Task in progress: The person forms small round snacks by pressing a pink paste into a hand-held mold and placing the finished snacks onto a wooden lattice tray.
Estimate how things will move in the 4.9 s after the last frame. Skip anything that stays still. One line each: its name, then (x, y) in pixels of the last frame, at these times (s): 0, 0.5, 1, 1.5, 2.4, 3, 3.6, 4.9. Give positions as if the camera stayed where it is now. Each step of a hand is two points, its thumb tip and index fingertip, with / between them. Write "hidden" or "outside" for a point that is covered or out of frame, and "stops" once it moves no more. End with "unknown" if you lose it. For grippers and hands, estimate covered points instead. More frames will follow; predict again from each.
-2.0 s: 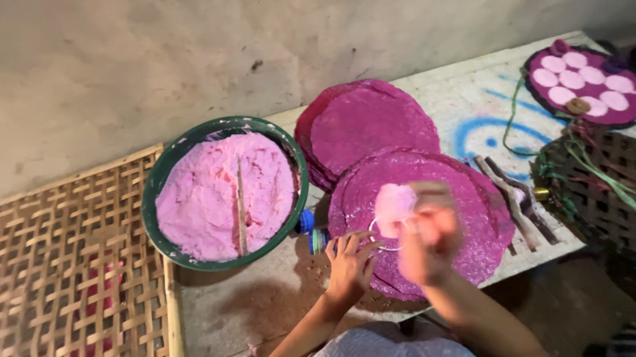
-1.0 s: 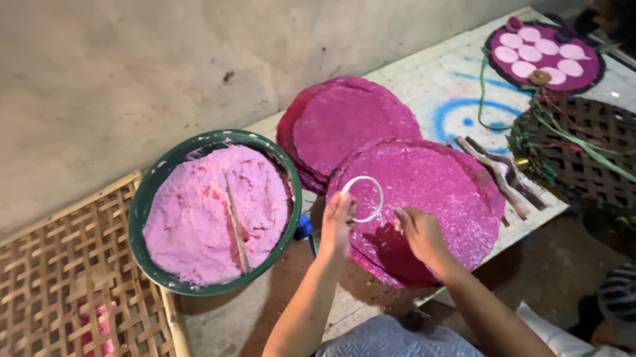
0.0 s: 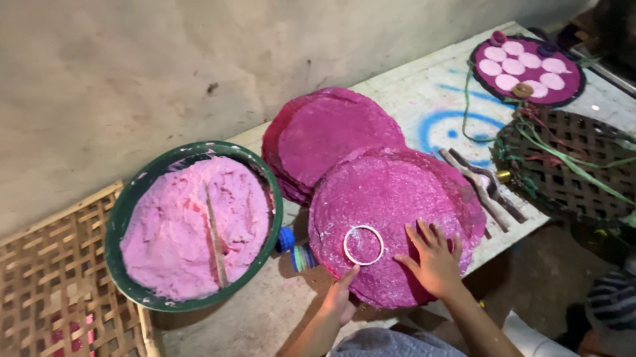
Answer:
white ring mold: (364, 245) (364, 245) (364, 245) (364, 245) (364, 237) (341, 244) stops
stack of round magenta mesh mats: (396, 226) (379, 194) (407, 217) (412, 218) (398, 221) stops
wooden press base with brass tube: (491, 185) (491, 185) (491, 185) (520, 168) (428, 198) (353, 241) (341, 237) (336, 216)
wooden press plunger: (477, 188) (477, 188) (477, 188) (524, 159) (458, 187) (363, 219) (347, 220) (347, 204)
left hand: (355, 266)/(364, 262) (336, 251)/(340, 241) (363, 261)/(361, 250) (358, 271)/(353, 252) (351, 238)/(341, 230) (270, 195)/(305, 190) (272, 199)/(291, 203) (271, 176)/(293, 181)
right hand: (402, 256)/(416, 224) (461, 247)/(429, 240) (489, 219)/(515, 192) (517, 204)/(524, 198) (497, 227)/(448, 233) (410, 227)/(412, 264) (381, 225)/(402, 254) (379, 213)/(384, 231)

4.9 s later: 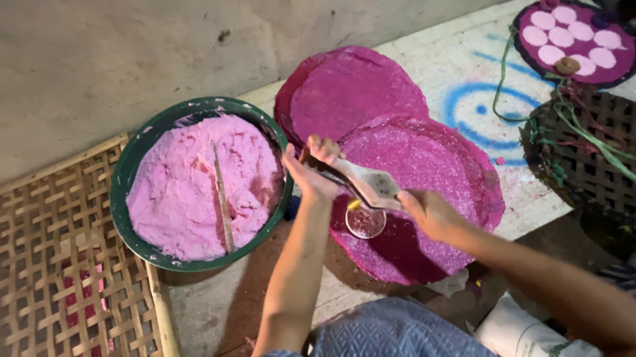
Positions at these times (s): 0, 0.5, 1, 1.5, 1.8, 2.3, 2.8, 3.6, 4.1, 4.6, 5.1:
white ring mold: (366, 219) (373, 217) (372, 169) stops
wooden press base with brass tube: (362, 196) (425, 180) (436, 205) (375, 237) (340, 255) (250, 263) (211, 289) (124, 244) (115, 258) (135, 215) (135, 225)
wooden press plunger: (376, 184) (450, 177) (468, 203) (452, 237) (442, 259) (303, 203) (265, 228) (104, 184) (99, 201) (123, 165) (155, 156)
flat wooden spatula stick: (223, 198) (223, 198) (223, 198) (223, 198) (223, 198) (223, 198) (223, 198) (241, 191) (208, 140) (191, 194) (200, 208)
left hand: (290, 144)/(314, 153) (379, 242)/(361, 192) (434, 241)/(441, 180) (442, 289)/(452, 269) (348, 264)/(358, 247) (274, 288)/(281, 268) (235, 310)/(240, 300) (156, 238)/(145, 232) (143, 246)/(140, 238) (156, 207)/(160, 200) (150, 220)/(121, 197)
right hand: (404, 194)/(404, 212) (478, 204)/(449, 227) (495, 248)/(487, 237) (566, 303)/(546, 292) (517, 270)/(513, 257) (323, 249)/(300, 236) (273, 325)/(259, 323) (231, 205)/(247, 195) (232, 145)/(229, 142) (206, 197)/(198, 190) (227, 206)/(218, 200)

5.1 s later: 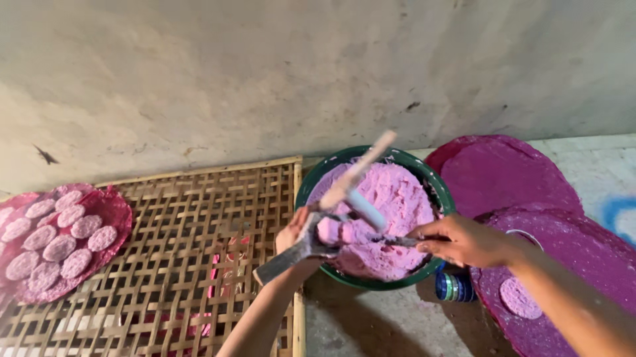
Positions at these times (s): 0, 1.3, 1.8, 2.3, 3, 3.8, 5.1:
wooden press base with brass tube: (320, 235) (342, 225) (340, 257) (350, 257) (349, 230) (400, 303) outside
wooden press plunger: (348, 186) (361, 183) (377, 222) (394, 224) (356, 174) (510, 282) outside
flat wooden spatula stick: (390, 240) (393, 260) (380, 259) (392, 250) (406, 240) (359, 224) (359, 224)
left hand: (333, 235)/(316, 210) (348, 229)/(335, 192) (360, 266)/(354, 240) (372, 266)/(362, 234) (351, 228)/(335, 193) (410, 329)/(420, 311) (478, 285)/(476, 256)
right hand: (421, 246)/(405, 238) (420, 283)/(407, 272) (417, 273)/(403, 261) (400, 269)/(399, 266) (414, 270)/(406, 250) (541, 280)/(489, 231) outside/(633, 340)

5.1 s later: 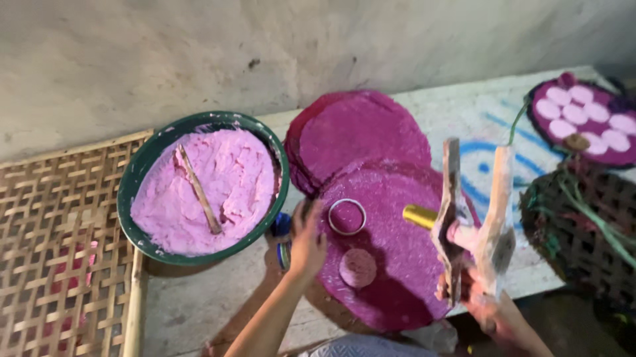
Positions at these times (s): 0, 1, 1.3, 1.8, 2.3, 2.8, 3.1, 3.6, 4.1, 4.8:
wooden press base with brass tube: (447, 226) (353, 232) (338, 226) (349, 220) (346, 229) (349, 220) (358, 218) (434, 210) (371, 217) (355, 201)
wooden press plunger: (491, 241) (372, 214) (350, 210) (363, 207) (361, 215) (362, 206) (386, 216) (466, 217) (388, 208) (366, 189)
left hand: (321, 232)/(315, 205) (289, 171)/(306, 172) (273, 171)/(283, 173) (294, 164)/(306, 167) (291, 171)/(306, 171) (290, 161)/(308, 163) (306, 183)/(333, 181) (348, 234)/(350, 184) (306, 145)/(351, 143) (289, 154)/(306, 162)
right hand: (468, 282)/(443, 261) (402, 224)/(396, 268) (373, 219)/(383, 260) (383, 216)/(396, 246) (384, 223)/(393, 263) (384, 219)/(387, 250) (412, 235)/(393, 258) (484, 245)/(434, 247) (423, 226)/(413, 258) (384, 191)/(404, 221)

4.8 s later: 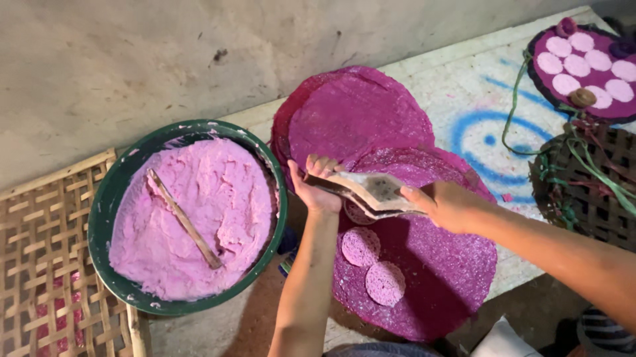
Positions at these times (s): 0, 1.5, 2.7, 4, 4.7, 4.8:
white ring mold: (361, 210) (366, 207) (397, 178) stops
wooden press base with brass tube: (372, 205) (379, 187) (453, 222) (207, 280) (183, 269) (180, 271)
wooden press plunger: (382, 190) (391, 175) (487, 218) (249, 232) (212, 214) (207, 214)
left hand: (287, 160)/(308, 168) (322, 162)/(354, 169) (459, 281)/(484, 209) (224, 297)/(229, 289) (204, 280)/(202, 276) (201, 279)/(200, 277)
right hand: (403, 191)/(427, 218) (422, 180)/(421, 202) (506, 264)/(501, 250) (246, 315)/(225, 272) (198, 304)/(190, 295) (189, 300)/(181, 292)

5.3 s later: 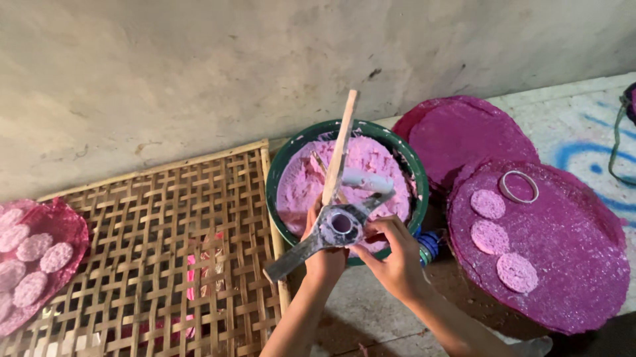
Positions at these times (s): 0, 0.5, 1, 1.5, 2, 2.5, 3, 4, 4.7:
wooden press base with brass tube: (340, 225) (330, 227) (321, 218) (273, 203) (273, 208) (257, 189) (328, 223) (322, 203) (322, 235)
wooden press plunger: (338, 174) (338, 174) (320, 169) (263, 159) (255, 164) (236, 144) (352, 181) (328, 146) (354, 198)
flat wooden spatula stick: (320, 165) (320, 165) (357, 208) (341, 174) (340, 160) (358, 225) (380, 211) (367, 223) (358, 236)
left hand: (343, 217)/(329, 193) (340, 228)/(329, 203) (324, 227)/(301, 190) (291, 198)/(272, 183) (287, 196)/(270, 185) (274, 183)/(258, 172) (337, 230)/(328, 202) (323, 202)/(312, 174) (338, 246)/(331, 226)
right hand: (359, 245)/(368, 232) (358, 240)/(347, 234) (353, 234)/(352, 225) (356, 192)/(359, 186) (359, 165)/(359, 166) (371, 226)/(358, 226) (410, 217)/(398, 212) (378, 240)/(375, 220) (396, 249)/(388, 239)

